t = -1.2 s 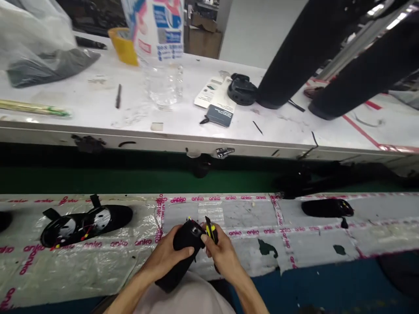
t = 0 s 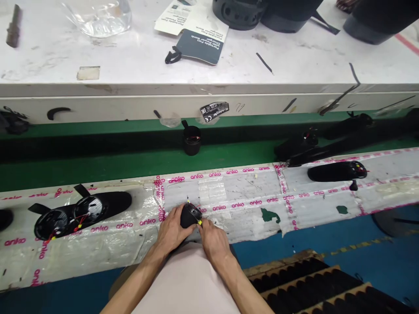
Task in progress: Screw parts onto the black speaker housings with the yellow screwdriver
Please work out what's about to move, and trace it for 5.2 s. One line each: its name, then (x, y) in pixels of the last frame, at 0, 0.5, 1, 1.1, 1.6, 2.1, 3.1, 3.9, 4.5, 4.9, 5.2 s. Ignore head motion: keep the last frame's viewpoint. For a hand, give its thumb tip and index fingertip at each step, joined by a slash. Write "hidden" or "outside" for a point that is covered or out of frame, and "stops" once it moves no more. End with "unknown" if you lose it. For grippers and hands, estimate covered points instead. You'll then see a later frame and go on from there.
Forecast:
yellow and black hand tool: (200, 223) (198, 221) (202, 225) (207, 231) (210, 223) (205, 230) (204, 232) (162, 161) (180, 160) (203, 217) (212, 210)
black speaker housing: (190, 217) (189, 215) (191, 219) (192, 219) (194, 224) (195, 222) (194, 224) (142, 230) (96, 235) stops
black speaker housing: (192, 140) (192, 140) (192, 140) (192, 140) (192, 140) (192, 140) (192, 140) (192, 140) (152, 163) (161, 230) (175, 225)
left hand: (192, 223)/(186, 204) (193, 222)/(186, 203) (193, 225)/(188, 205) (194, 226)/(189, 206) (195, 232)/(189, 210) (196, 229)/(189, 209) (196, 234)/(189, 212) unknown
right hand: (201, 226)/(201, 224) (199, 225)/(202, 222) (202, 228)/(203, 225) (205, 229)/(204, 224) (208, 225)/(208, 218) (206, 233)/(205, 230) (207, 234)/(205, 235) (159, 164)/(159, 159) (166, 161)/(174, 159) (186, 215)/(193, 212) (205, 214)/(206, 209)

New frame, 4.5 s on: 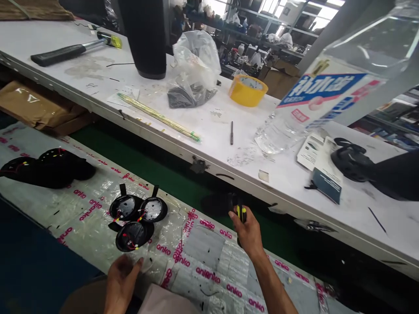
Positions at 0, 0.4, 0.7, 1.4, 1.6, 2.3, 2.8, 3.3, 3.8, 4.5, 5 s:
yellow and black hand tool: (242, 216) (251, 297) (250, 291) (221, 294) (222, 293) (221, 291) stops
black speaker housing: (221, 205) (222, 286) (224, 286) (228, 285) (228, 285) (225, 280) (224, 277) (224, 277) (224, 280) stops
left hand: (144, 259)/(134, 254) (217, 284)/(216, 255) unknown
right hand: (231, 210)/(233, 210) (238, 282)/(237, 281) (244, 292)/(241, 284) (222, 295)/(219, 295) (222, 295)/(220, 296) (224, 302)/(221, 296) (225, 297)/(223, 296) (222, 290)/(222, 287) (222, 293)/(221, 296) stops

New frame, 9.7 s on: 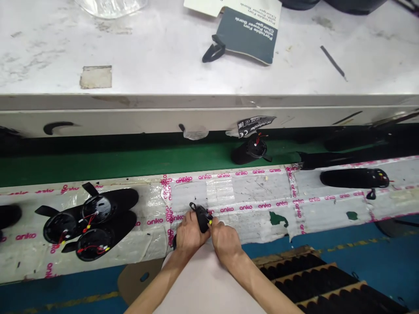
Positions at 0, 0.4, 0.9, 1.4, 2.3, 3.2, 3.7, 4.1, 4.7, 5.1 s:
yellow and black hand tool: (211, 223) (212, 224) (212, 224) (212, 224) (210, 221) (229, 229) (234, 287) (239, 239) (213, 237) (211, 223)
black speaker housing: (202, 220) (202, 219) (201, 220) (202, 220) (200, 220) (201, 248) (214, 269) (206, 284) (194, 217) (198, 220)
left hand: (206, 225)/(195, 215) (206, 225)/(196, 217) (206, 226)/(196, 217) (206, 225)/(196, 217) (206, 225)/(195, 216) (207, 225)/(206, 212) (210, 253)/(208, 224) (218, 274)/(212, 236) (198, 225)/(185, 204) (200, 227)/(191, 205)
right hand: (216, 227)/(215, 224) (215, 228)/(217, 226) (215, 227)/(216, 227) (214, 227)/(215, 227) (210, 225)/(212, 222) (222, 230)/(221, 217) (235, 236)/(211, 230) (236, 245)/(232, 233) (217, 241)/(214, 237) (213, 227)/(210, 220)

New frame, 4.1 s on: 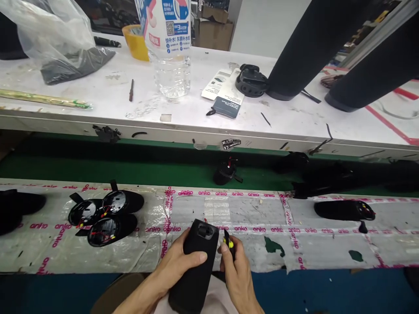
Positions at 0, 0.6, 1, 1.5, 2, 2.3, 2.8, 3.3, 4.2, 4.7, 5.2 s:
yellow and black hand tool: (228, 242) (206, 246) (205, 233) (204, 227) (206, 230) (208, 232) (207, 234) (208, 234) (219, 219) (202, 168) (215, 179)
black speaker housing: (194, 266) (191, 225) (194, 230) (195, 230) (195, 232) (199, 233) (200, 234) (201, 235) (193, 232) (152, 222) (142, 222)
black speaker housing: (225, 173) (225, 173) (225, 173) (225, 173) (225, 173) (225, 173) (225, 173) (225, 173) (225, 173) (190, 168) (193, 180)
left hand: (205, 254)/(204, 232) (193, 233)/(185, 212) (195, 236)/(190, 213) (195, 240)/(189, 216) (198, 238)/(192, 218) (202, 240)/(195, 221) (202, 240)/(195, 221) (203, 239)/(195, 220) (191, 242)/(182, 218) (154, 220)/(133, 213) (148, 218)/(120, 212)
right hand: (224, 245)/(223, 239) (209, 250)/(207, 247) (207, 236)/(205, 230) (206, 230)/(205, 229) (208, 232)/(207, 231) (210, 236)/(209, 232) (209, 237)/(209, 236) (211, 239)/(212, 238) (211, 219)/(214, 216) (197, 173)/(199, 167) (204, 180)/(210, 182)

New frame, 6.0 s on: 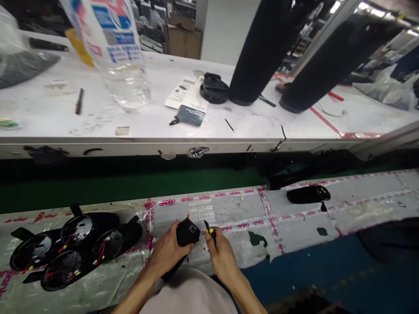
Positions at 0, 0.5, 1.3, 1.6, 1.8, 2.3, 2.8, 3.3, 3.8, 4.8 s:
yellow and black hand tool: (210, 230) (198, 245) (197, 246) (197, 246) (197, 246) (197, 244) (205, 238) (198, 246) (197, 245) (209, 242)
black speaker housing: (183, 242) (195, 239) (194, 239) (194, 238) (192, 237) (191, 236) (188, 241) (191, 241) (190, 241) (192, 237)
left hand: (189, 243)/(183, 223) (190, 248)/(186, 228) (191, 250)/(186, 228) stops
right hand: (209, 234)/(206, 232) (200, 250)/(198, 247) (200, 251)/(199, 248) (198, 252)/(202, 249) (198, 253)/(201, 248) (197, 254)/(201, 248) (204, 244)/(205, 243) (199, 249)/(200, 251) (198, 250)/(199, 250) (205, 250)/(205, 250)

